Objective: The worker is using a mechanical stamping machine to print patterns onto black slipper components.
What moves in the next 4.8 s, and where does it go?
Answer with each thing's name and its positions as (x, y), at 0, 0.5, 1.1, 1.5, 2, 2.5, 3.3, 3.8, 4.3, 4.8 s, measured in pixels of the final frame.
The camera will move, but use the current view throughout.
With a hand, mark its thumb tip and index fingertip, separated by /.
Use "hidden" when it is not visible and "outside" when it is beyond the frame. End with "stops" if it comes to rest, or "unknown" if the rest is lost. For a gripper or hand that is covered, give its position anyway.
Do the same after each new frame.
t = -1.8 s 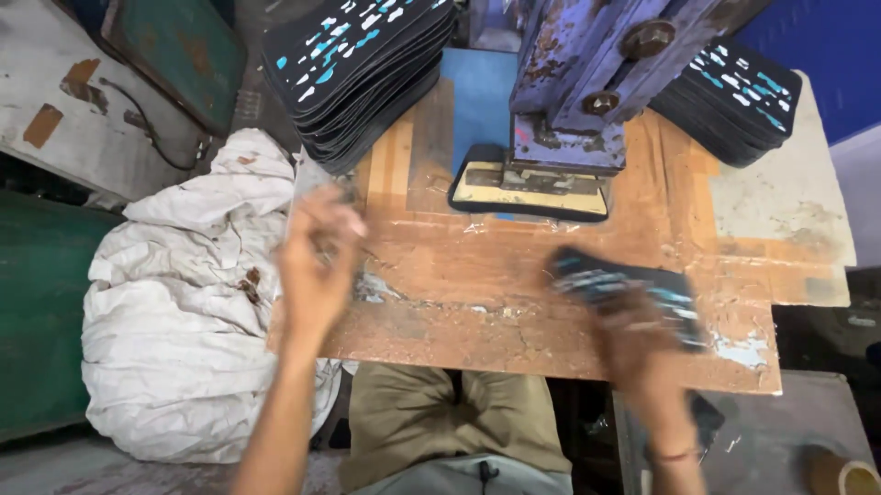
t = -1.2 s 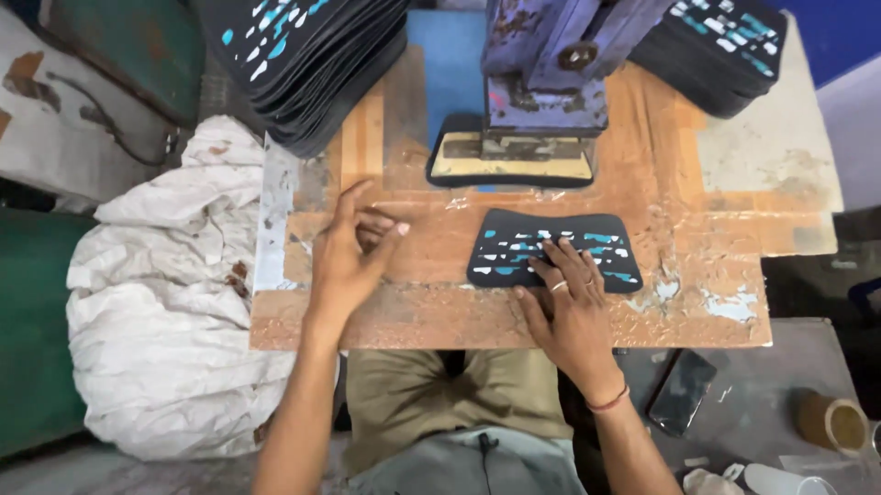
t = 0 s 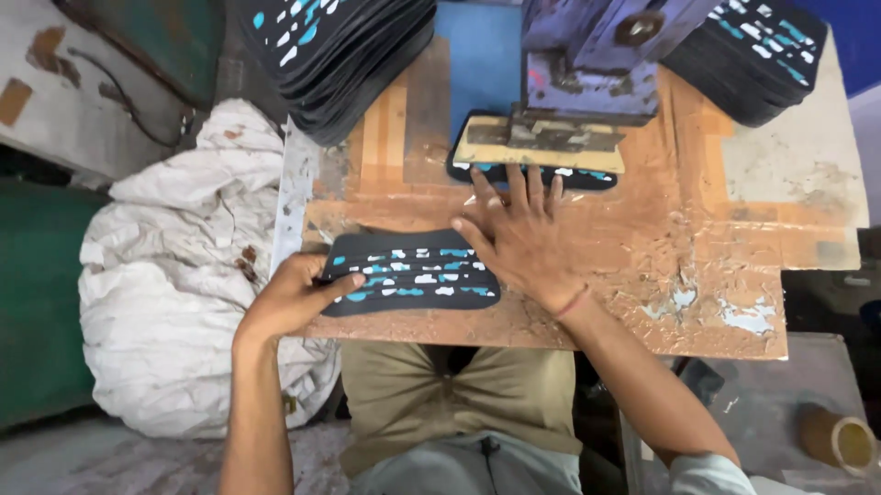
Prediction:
short stack of black printed slipper pieces: (750, 58) (750, 58) (748, 32) (733, 41) (766, 153) (787, 166) stops
black printed slipper piece: (410, 272) (405, 268) outside outside outside outside outside outside outside hidden
black printed slipper piece: (534, 168) (531, 153) (531, 153) (531, 153) (531, 153) (530, 146) (408, 253) (411, 254) (413, 261) outside
black printed slipper piece: (761, 37) (761, 37) (759, 9) (745, 24) (781, 136) (800, 141) (562, 169) (541, 161) (576, 166) (576, 166)
black printed slipper piece: hidden hidden hidden hidden hidden hidden (779, 177) (779, 177) (779, 177) (767, 153)
left hand: (360, 282)/(357, 285) (356, 283)/(355, 281) outside (381, 207)/(373, 177) (409, 215)/(400, 185) (460, 162)/(430, 117) (357, 277)/(355, 276) (366, 274)/(364, 271) (357, 277)/(349, 282) outside
right hand: (460, 231)/(480, 175) (503, 303)/(517, 249) (789, 21)/(790, 45) (764, 42)/(762, 57) (801, 170)/(815, 171) (747, 190)/(750, 176) (499, 235)/(527, 170) (482, 245)/(499, 189) (520, 311)/(541, 260) (707, 188)/(737, 154)

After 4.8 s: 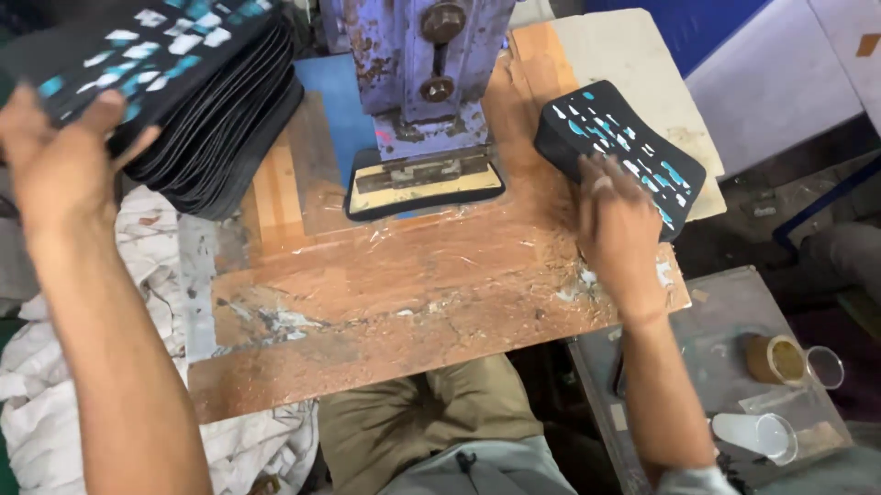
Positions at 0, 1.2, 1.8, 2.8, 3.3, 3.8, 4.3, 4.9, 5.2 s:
black printed slipper piece: (145, 58) (199, 97) (199, 97) (199, 97) (199, 97) (199, 97) hidden hidden hidden
black printed slipper piece: (424, 197) (431, 193) (336, 288) (314, 304) (315, 302) (313, 296) (204, 59) (195, 89) (195, 89)
black printed slipper piece: (624, 151) (477, 271) (474, 289) (451, 209) (436, 199) (431, 192) stops
black printed slipper piece: hidden (582, 204) (585, 196) (622, 160) (622, 160) (622, 160) (622, 160) (546, 226) (472, 260)
left hand: (118, 104)/(69, 56) (378, 222)/(343, 183) (279, 340)/(275, 316) (277, 333)/(278, 327) (281, 333)/(280, 324) (272, 327)/(272, 317) (165, 100)/(125, 62) (322, 290)/(306, 265) (333, 257)/(297, 217)
right hand: (583, 191)/(599, 157) (475, 305)/(484, 297) (619, 214)/(663, 168) (410, 271)/(422, 210) (407, 279)/(409, 222) (451, 329)/(452, 278) (452, 333)/(453, 284) (539, 247)/(536, 221) (472, 290)/(486, 258)

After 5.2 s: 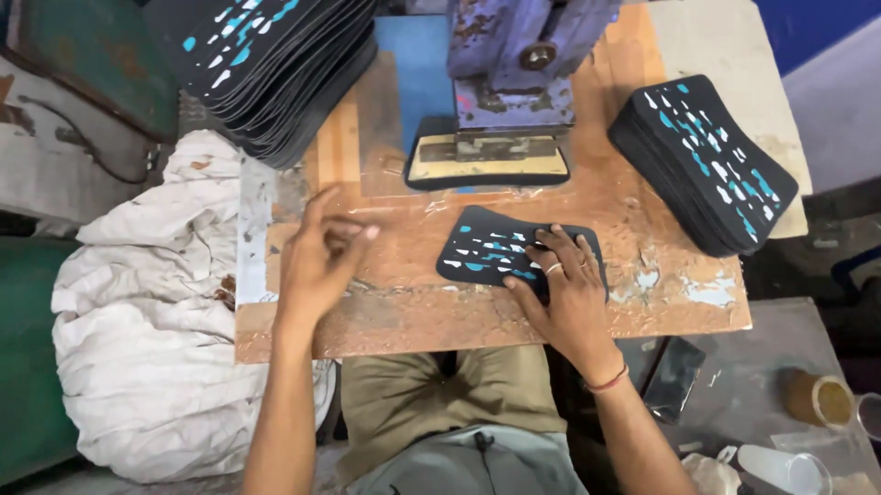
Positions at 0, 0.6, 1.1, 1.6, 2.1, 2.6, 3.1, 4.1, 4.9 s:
black printed slipper piece: (487, 170) (487, 189) (375, 285) (373, 286) (375, 281) (230, 43) stops
black printed slipper piece: (520, 253) (522, 261) (482, 188) (475, 182) (475, 182) (475, 182) (475, 182) (460, 199) (368, 279)
black printed slipper piece: (713, 157) (713, 157) (713, 157) (713, 157) (713, 157) (713, 157) (693, 142) (506, 258) (475, 182)
left hand: (370, 231)/(337, 185) (417, 210)/(420, 176) (332, 308)/(330, 308) (334, 308)/(334, 305) (337, 305)/(333, 301) (202, 67)/(112, 7) (355, 257)/(345, 232) (394, 222)/(391, 185) (327, 303)/(327, 306)
right hand: (510, 282)/(529, 251) (466, 336)/(489, 275) (432, 248)/(443, 188) (460, 307)/(469, 248) (480, 322)/(490, 273) (556, 290)/(573, 240) (652, 174)/(675, 154) (467, 336)/(476, 285) (436, 263)/(444, 209)

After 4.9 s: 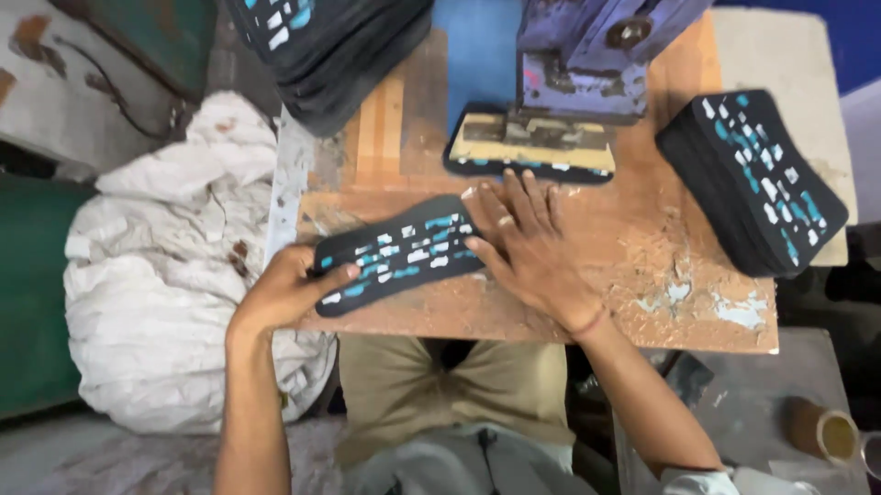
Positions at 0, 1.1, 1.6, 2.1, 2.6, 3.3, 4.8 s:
black printed slipper piece: (399, 253) outside stops
black printed slipper piece: (530, 164) (528, 156) (528, 156) (528, 156) (444, 201) (396, 259) (397, 254)
black printed slipper piece: (765, 175) (765, 175) (787, 139) (550, 259) (560, 263) (519, 164) (523, 162)
left hand: (355, 273)/(353, 277) outside (394, 228)/(384, 198) (439, 176)/(404, 120) (384, 238)/(394, 205) (347, 280)/(349, 277) (347, 276)/(349, 267)
right hand: (472, 244)/(487, 188) (605, 261)/(630, 216) (790, 173)/(794, 160) (536, 283)/(553, 278) (498, 349)/(518, 283) (460, 236)/(477, 179) (490, 306)/(507, 252)

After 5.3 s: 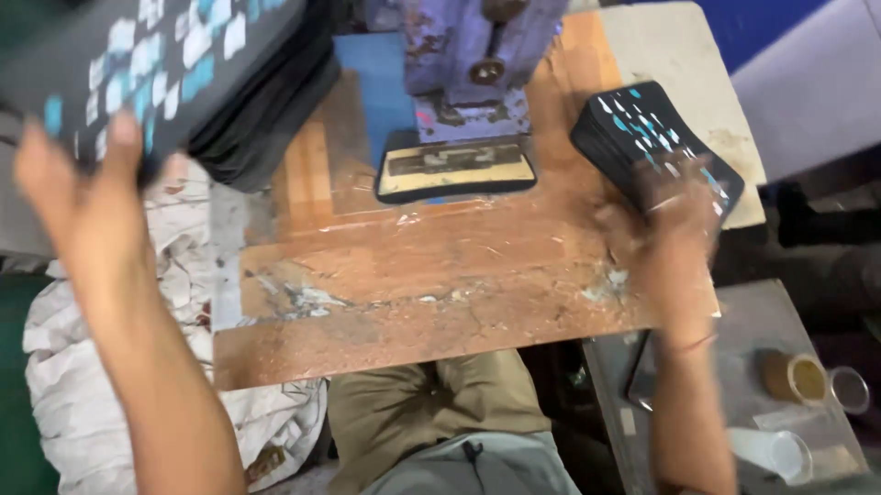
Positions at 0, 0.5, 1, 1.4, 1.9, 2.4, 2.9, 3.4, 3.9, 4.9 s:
black printed slipper piece: (158, 69) (197, 64) (197, 64) (197, 64) (197, 64) (197, 64) (197, 64) (197, 64) hidden hidden
black printed slipper piece: (456, 183) (456, 183) (456, 183) (461, 181) (362, 261) (370, 297) (365, 298) (343, 289) (198, 72) (198, 72)
black printed slipper piece: (661, 144) (638, 149) (504, 268) (494, 258) (525, 239) (470, 185) (460, 179) (460, 179) (460, 179) (467, 181)
black printed slipper piece: hidden hidden (659, 161) (659, 161) (659, 161) (659, 161) (659, 161) (659, 161) (659, 161) (496, 258)
left hand: (129, 117)/(67, 76) (448, 424)/(462, 379) (449, 299)/(461, 242) (402, 203)/(364, 160) (312, 311)/(319, 270) (328, 310)/(327, 311) (320, 314)/(323, 314) (300, 307)/(303, 296) (179, 128)/(81, 85) (411, 199)/(379, 157)
right hand: (601, 216)/(642, 167) (653, 171)/(665, 161) (499, 299)/(514, 275) (490, 291)/(502, 269) (477, 327)/(497, 260) (411, 246)/(421, 192) (467, 318)/(469, 264) (470, 317)/(473, 269) (605, 257)/(638, 206) (498, 293)/(513, 267)

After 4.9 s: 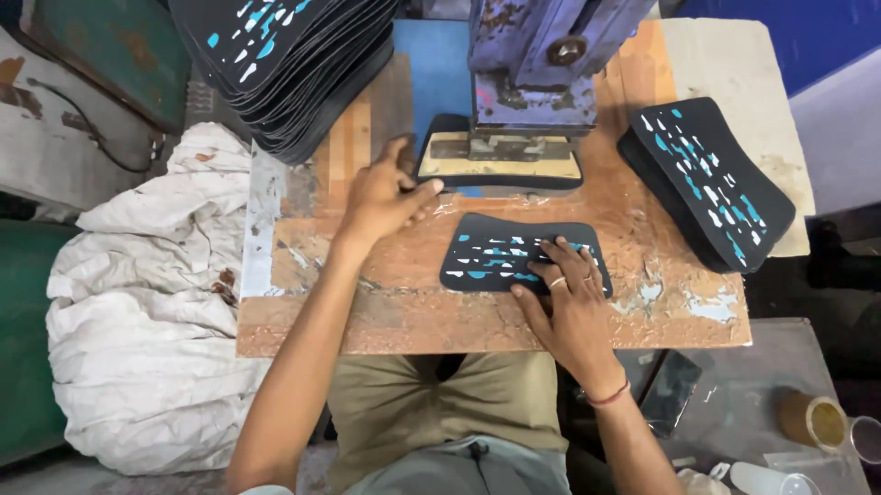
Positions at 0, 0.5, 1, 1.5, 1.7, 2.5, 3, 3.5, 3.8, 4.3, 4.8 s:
black printed slipper piece: (498, 172) (362, 284) (377, 286) (382, 289) (380, 290) outside outside outside outside outside hidden
black printed slipper piece: (524, 256) (545, 206) (482, 177) (479, 180) (479, 180) (479, 180) (479, 180) (502, 157) (431, 205) (372, 290) (369, 293)
black printed slipper piece: (713, 177) (713, 177) (713, 177) (713, 177) (713, 177) (686, 155) (528, 256) (531, 256) (551, 265) (496, 187) (491, 192)
left hand: (437, 185)/(408, 137) (313, 311)/(321, 283) (336, 299)/(332, 304) (340, 303)/(334, 309) (336, 305)/(332, 310) (308, 225)/(299, 204) (371, 243)/(355, 201) (439, 172)/(424, 130) (373, 234)/(376, 188) (331, 299)/(331, 301) (333, 301)/(337, 299)
right hand: (517, 290)/(535, 265) (484, 288)/(509, 223) (434, 239)/(450, 185) (486, 321)/(496, 274) (486, 321)/(495, 275) (655, 201)/(735, 155) (520, 298)/(539, 258) (518, 286)/(535, 247) (482, 338)/(512, 274) (430, 245)/(445, 189) (495, 334)/(501, 287)

